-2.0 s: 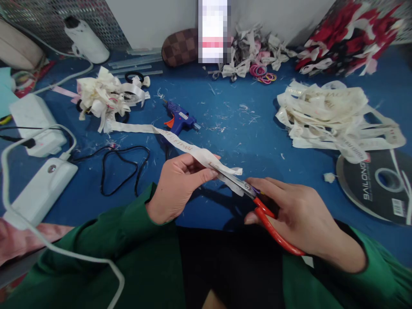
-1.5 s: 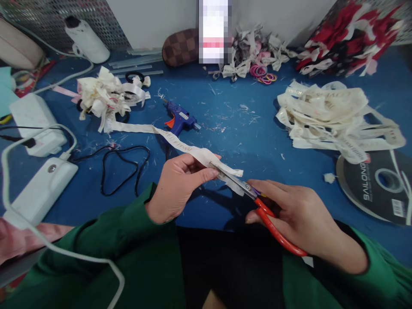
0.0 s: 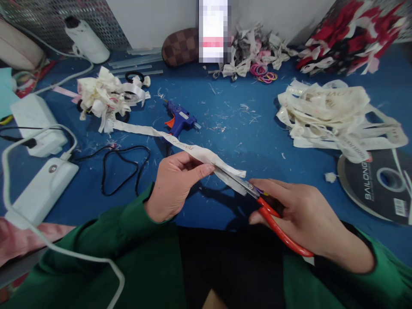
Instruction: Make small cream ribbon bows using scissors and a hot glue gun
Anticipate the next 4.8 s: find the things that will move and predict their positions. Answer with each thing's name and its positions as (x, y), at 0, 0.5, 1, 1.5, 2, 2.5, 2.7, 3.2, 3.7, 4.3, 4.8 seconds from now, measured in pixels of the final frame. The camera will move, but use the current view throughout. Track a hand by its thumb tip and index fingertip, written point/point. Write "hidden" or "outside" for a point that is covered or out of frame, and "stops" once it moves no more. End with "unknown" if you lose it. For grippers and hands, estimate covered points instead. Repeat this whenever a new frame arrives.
left hand: (218, 166)/(214, 159) (218, 166)/(214, 160) (219, 170)/(215, 158) (212, 159)/(213, 154) (215, 162)/(212, 156) (217, 165)/(215, 159) (217, 164)/(214, 158) (219, 167)/(217, 158) (220, 169)/(216, 160) (214, 159)/(210, 154) (216, 165)/(212, 157)

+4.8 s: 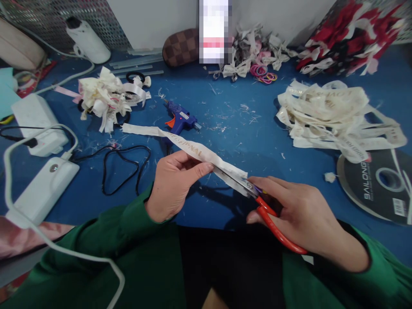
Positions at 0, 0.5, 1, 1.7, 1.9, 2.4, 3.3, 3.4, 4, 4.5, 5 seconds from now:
left hand: (216, 164)/(212, 157) (216, 165)/(212, 156) (219, 168)/(215, 146) (221, 169)/(216, 147) (222, 170)/(217, 149) (221, 170)/(216, 149) (223, 172)/(219, 151) (222, 169)/(219, 150) (215, 162)/(211, 155) (218, 167)/(213, 158) (218, 167)/(214, 156)

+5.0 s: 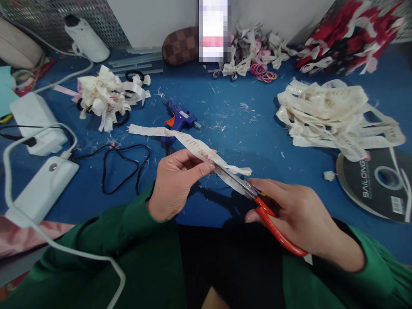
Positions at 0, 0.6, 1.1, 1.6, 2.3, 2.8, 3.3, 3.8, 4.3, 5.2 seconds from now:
red-handled scissors: (257, 199) (256, 199) (256, 199) (257, 199) (263, 189) (247, 193) (243, 195) (242, 199) stops
cream printed ribbon strip: (194, 146) (195, 147) (195, 147) (195, 148) (177, 142) (177, 144) (177, 147) (181, 150) stops
left hand: (218, 165)/(214, 154) (220, 167)/(218, 154) (222, 168)/(219, 155) (222, 167)/(220, 154) (201, 159)/(201, 140) (191, 155)/(191, 151) (198, 163)/(194, 153) (202, 167)/(199, 157) (202, 167)/(198, 157) (192, 161)/(188, 155)
right hand: (245, 214)/(246, 188) (242, 217)/(245, 187) (243, 216)/(245, 189) (243, 214)/(245, 186) (243, 208)/(247, 179) (231, 206)/(235, 179) (230, 205)/(232, 181) (226, 214)/(230, 180) (226, 217)/(228, 186) (226, 214)/(229, 183)

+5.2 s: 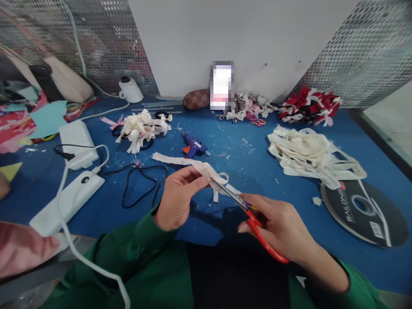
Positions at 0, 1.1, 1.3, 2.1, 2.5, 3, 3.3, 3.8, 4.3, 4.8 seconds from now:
left hand: (214, 177)/(210, 173) (217, 179)/(212, 166) (219, 182)/(215, 168) (216, 181)/(216, 168) (211, 174)/(210, 171) (217, 181)/(214, 169) (217, 182)/(213, 169) (220, 184)/(216, 170) (221, 185)/(217, 171) (210, 174)/(210, 170)

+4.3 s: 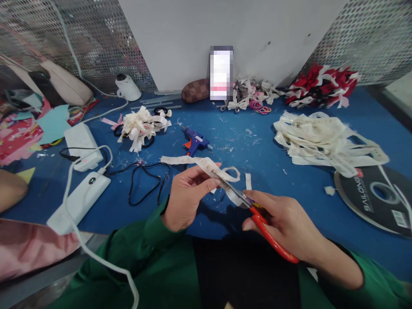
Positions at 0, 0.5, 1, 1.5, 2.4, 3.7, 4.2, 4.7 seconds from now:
left hand: (223, 180)/(219, 165) (211, 169)/(212, 165) (219, 176)/(214, 162) (219, 175)/(213, 162) (219, 177)/(218, 164) (216, 174)/(212, 165) (220, 178)/(217, 165) (220, 178)/(216, 163)

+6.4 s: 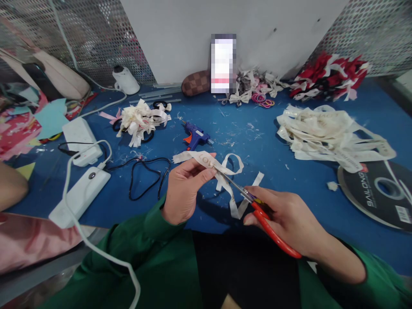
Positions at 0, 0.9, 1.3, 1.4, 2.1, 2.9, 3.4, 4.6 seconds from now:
left hand: (218, 170)/(213, 155) (222, 173)/(217, 157) (209, 159)/(214, 157) (212, 161)/(211, 157) (218, 169)/(214, 162) stops

